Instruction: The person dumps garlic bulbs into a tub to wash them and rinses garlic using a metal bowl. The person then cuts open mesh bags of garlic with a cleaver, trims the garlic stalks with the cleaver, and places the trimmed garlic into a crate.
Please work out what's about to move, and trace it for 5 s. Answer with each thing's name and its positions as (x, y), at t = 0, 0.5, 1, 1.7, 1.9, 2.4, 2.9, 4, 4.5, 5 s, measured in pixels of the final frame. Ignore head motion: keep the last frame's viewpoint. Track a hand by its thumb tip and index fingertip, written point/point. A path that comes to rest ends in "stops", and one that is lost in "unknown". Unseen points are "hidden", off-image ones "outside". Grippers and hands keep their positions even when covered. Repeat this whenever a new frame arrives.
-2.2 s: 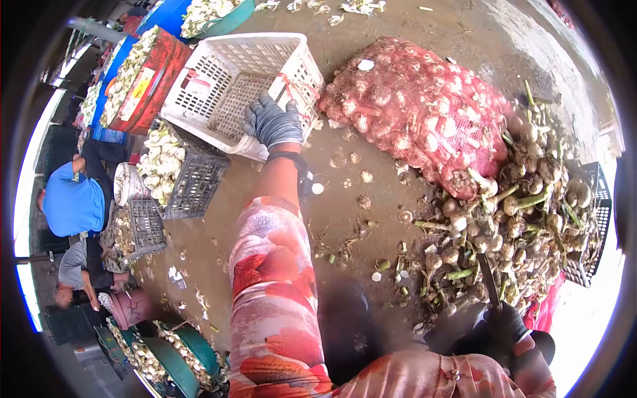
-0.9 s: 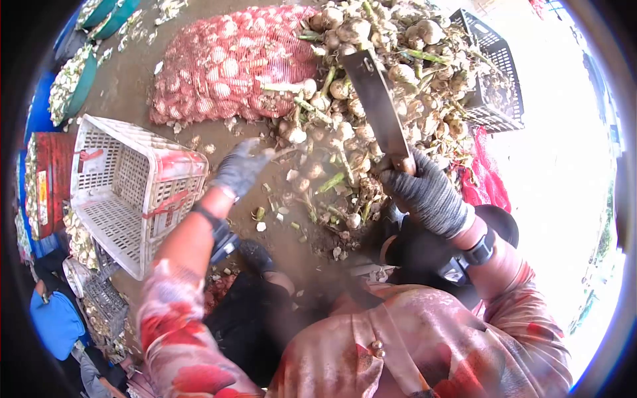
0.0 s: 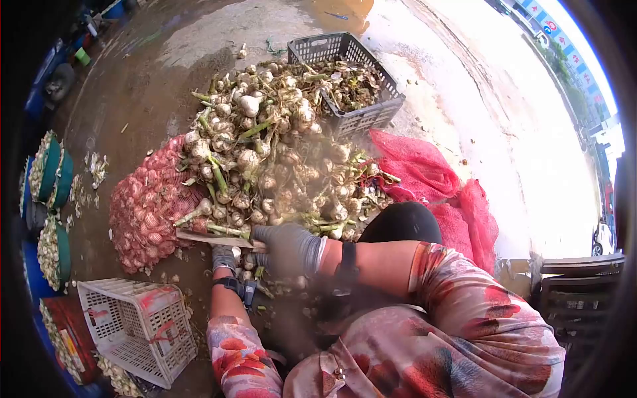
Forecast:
metal cleaver: (219, 240) (214, 266) (239, 220) (240, 308) (244, 305) (216, 285) (238, 314) (230, 240) (252, 288) (221, 244)
garlic bulb with stalk: hidden (207, 276) (245, 290) (236, 279) (232, 288) (199, 306) (224, 295) (133, 311) hidden hidden
garlic bulb with stalk: hidden hidden hidden hidden hidden hidden hidden (227, 229) (235, 278) (251, 276)
left hand: (214, 233)/(213, 232) (201, 275)/(208, 258) (260, 295)/(225, 274) (255, 284)/(239, 270) (250, 299)/(230, 284) (212, 303)/(187, 298) (245, 301)/(217, 293) (249, 244)/(243, 229) (247, 281)/(236, 264) (266, 277)/(230, 257)
right hand: (257, 260)/(261, 242) (257, 271)/(252, 254) (259, 282)/(268, 272) (281, 288)/(270, 282) (281, 285)/(270, 279) (251, 276)/(244, 266) (268, 282)/(256, 279) (266, 242)/(266, 231) (281, 263)/(270, 259) (246, 282)/(255, 261)

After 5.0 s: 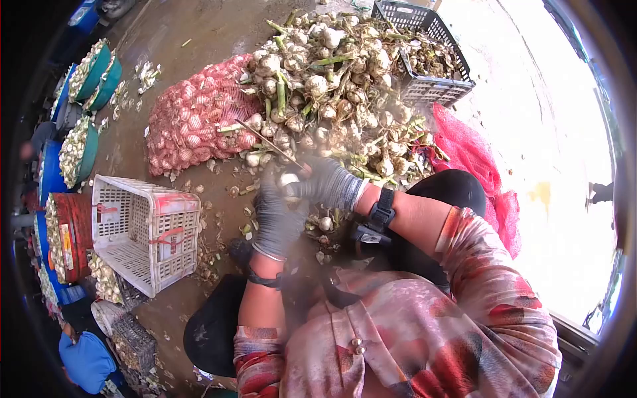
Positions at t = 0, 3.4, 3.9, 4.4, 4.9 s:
metal cleaver: (271, 145) hidden (325, 230) (255, 228) (285, 159)
garlic bulb with stalk: (290, 186) hidden (312, 153) (272, 182) (249, 205)
left hand: (304, 192)/(276, 161) (494, 336)/(499, 323) (353, 196)/(353, 176) (267, 193)/(267, 178) (247, 205)/(238, 197)
right hand: (284, 190)/(297, 174) (502, 212)/(503, 210) (395, 236)/(397, 225) (313, 210)/(303, 203) (319, 166)/(321, 160)

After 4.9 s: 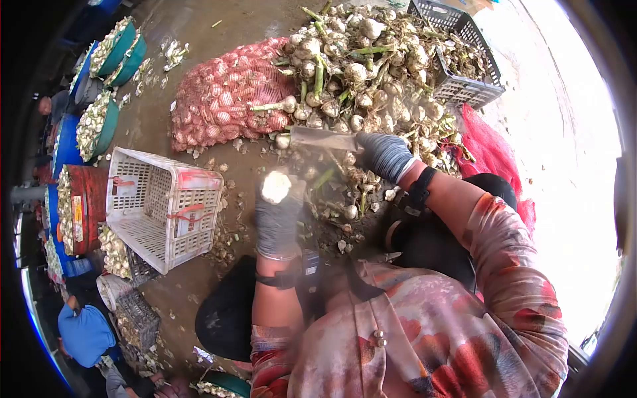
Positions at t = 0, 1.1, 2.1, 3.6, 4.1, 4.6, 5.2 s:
metal cleaver: (323, 140) (315, 134) (322, 125) (383, 53) (316, 157) (302, 194) (334, 106)
garlic bulb with stalk: (276, 186) (150, 207) (150, 207) hidden hidden hidden hidden
garlic bulb with stalk: hidden (308, 133) (287, 166) (152, 206) stops
garlic bulb with stalk: hidden hidden hidden (343, 104) (307, 140) (300, 164) (324, 162)
left hand: (284, 181)/(275, 172) (317, 130)/(314, 125) (312, 171)/(305, 153) (357, 104)/(327, 102) (315, 157)/(317, 149) (318, 183)/(298, 163) (348, 173)/(309, 135)
right hand: (357, 151)/(359, 145) (359, 148)/(359, 135) (337, 164)/(345, 162) (381, 101)/(381, 94) (370, 161)/(362, 150) (360, 185)/(350, 174) (330, 163)/(333, 159)

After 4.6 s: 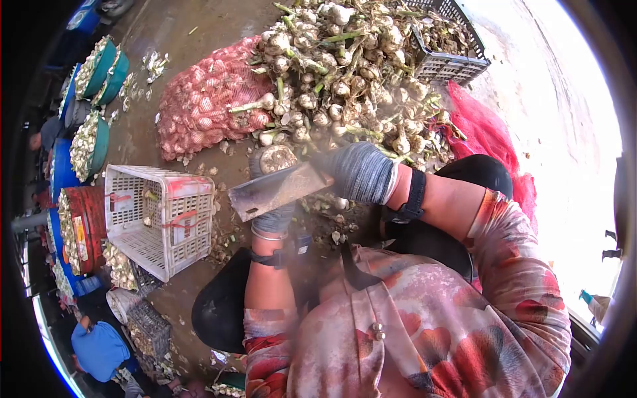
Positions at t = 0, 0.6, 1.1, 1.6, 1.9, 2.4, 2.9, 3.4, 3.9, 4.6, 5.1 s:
metal cleaver: (279, 191) (296, 100) (308, 136) (317, 93) (277, 154) (283, 189) (329, 67) (316, 80) (286, 174) (329, 124) (282, 190)
garlic bulb with stalk: (276, 161) (292, 158) (288, 181) (279, 151) (268, 164) (280, 161) (138, 221) hidden hidden hidden hidden
garlic bulb with stalk: hidden hidden hidden hidden hidden hidden hidden hidden (291, 150) (296, 175) (283, 162)
left hand: (295, 179)/(273, 160) (319, 166)/(273, 133) (290, 167)/(292, 158) (295, 165)/(287, 137) (294, 158)/(285, 140) (293, 184)/(283, 168) (155, 188)/(162, 180) (306, 145)/(287, 143) (312, 167)/(303, 147) (320, 178)/(298, 155) (299, 182)/(289, 166)
right hand: (336, 177)/(325, 166) (295, 159)/(304, 154) (345, 155)/(351, 145) (311, 141)/(317, 149) (319, 162)/(321, 150) (340, 177)/(331, 170) (338, 109)/(352, 107) (335, 111)/(342, 109) (345, 169)/(334, 159) (354, 139)/(359, 133) (334, 179)/(328, 172)

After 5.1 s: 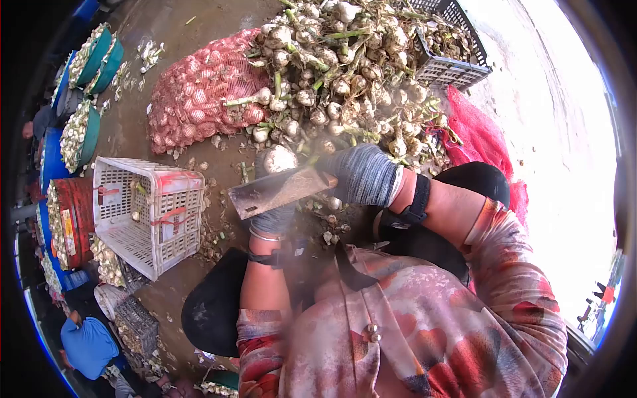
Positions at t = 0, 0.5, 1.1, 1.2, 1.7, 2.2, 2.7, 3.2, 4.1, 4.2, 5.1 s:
metal cleaver: (279, 191) (322, 126) (274, 159) (281, 155) (322, 78) (302, 108) (319, 126) (307, 94) (272, 192) (273, 193) (305, 89)
garlic bulb with stalk: hidden hidden hidden hidden hidden (264, 148) (287, 154) (279, 151) (279, 161) (279, 162) (141, 183)
left hand: (295, 182)/(286, 165) (311, 180)/(283, 156) (289, 159)/(288, 152) (283, 166)/(282, 156) (230, 130)/(229, 126) (269, 150)/(265, 145) (299, 156)/(296, 145) (309, 156)/(298, 136) (296, 181)/(288, 167) (295, 182)/(288, 166) (297, 127)/(286, 125)
right hand: (334, 182)/(327, 174) (344, 141)/(358, 138) (313, 187)/(312, 152) (322, 171)/(325, 149) (337, 119)/(342, 122) (327, 135)/(333, 133) (346, 147)/(355, 143) (310, 148)/(324, 159) (331, 180)/(321, 174) (328, 181)/(320, 173) (331, 119)/(343, 110)

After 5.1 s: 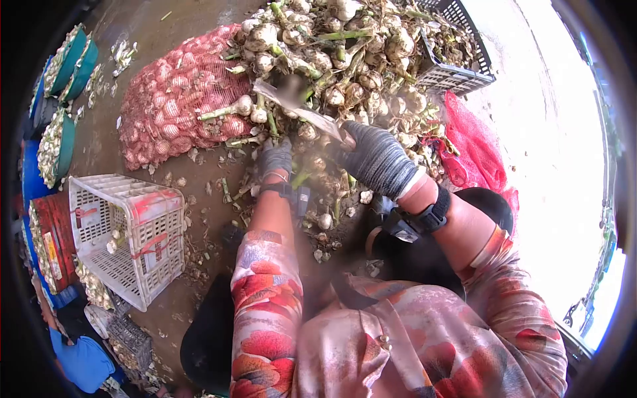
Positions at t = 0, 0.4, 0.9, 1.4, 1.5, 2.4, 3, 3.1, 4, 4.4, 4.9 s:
metal cleaver: (297, 109) (277, 168) (305, 103) (271, 227) (272, 232) (298, 112) (311, 87) (295, 102) (291, 173) (291, 184) (286, 189)
garlic bulb with stalk: (276, 145) (288, 165) (281, 209) (271, 199) (275, 200) (110, 225) hidden hidden hidden hidden hidden
dirty garlic bulb: hidden hidden hidden hidden hidden hidden (200, 184) (137, 203) hidden hidden hidden
left hand: (281, 138)/(270, 134) (299, 171)/(292, 164) (290, 197)/(260, 167) (298, 214)/(299, 199) (298, 214)/(286, 195) (253, 142)/(247, 133) (196, 171)/(211, 164) (132, 196)/(143, 186) (229, 378)/(228, 385) (222, 368)/(224, 366) (200, 366)/(200, 361)
right hand: (329, 149)/(343, 136) (328, 177)/(330, 166) (303, 178)/(318, 173) (340, 215)/(331, 202) (340, 215)/(330, 205) (322, 150)/(335, 142) (320, 141)/(327, 136) (317, 151)/(320, 138) (311, 198)/(313, 179) (325, 201)/(335, 191) (318, 205)/(327, 198)

